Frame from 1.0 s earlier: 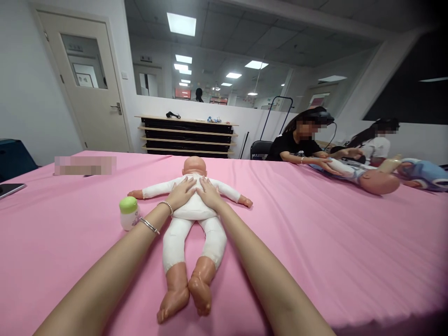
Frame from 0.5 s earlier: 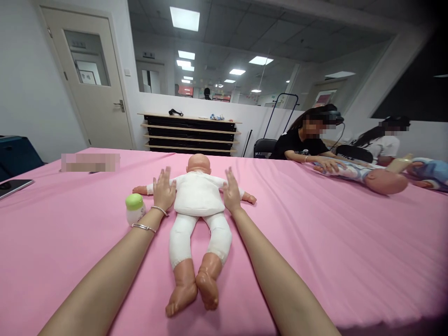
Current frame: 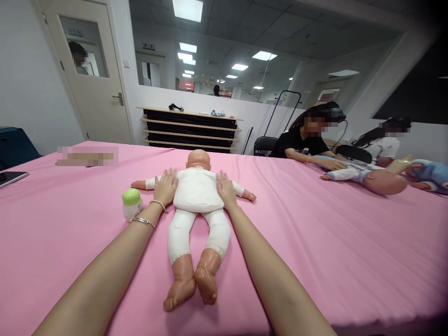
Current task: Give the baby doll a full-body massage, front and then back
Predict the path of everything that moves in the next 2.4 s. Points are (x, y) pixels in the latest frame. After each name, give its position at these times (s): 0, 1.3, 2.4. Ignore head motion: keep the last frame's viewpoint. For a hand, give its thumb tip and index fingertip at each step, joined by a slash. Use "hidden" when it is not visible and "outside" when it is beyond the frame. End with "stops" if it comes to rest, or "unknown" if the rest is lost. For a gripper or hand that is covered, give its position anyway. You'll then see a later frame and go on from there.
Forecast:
left hand: (174, 179)/(172, 170) (172, 179)/(167, 169) (194, 245)/(205, 229)
right hand: (222, 182)/(221, 174) (225, 182)/(226, 174) (208, 242)/(198, 225)

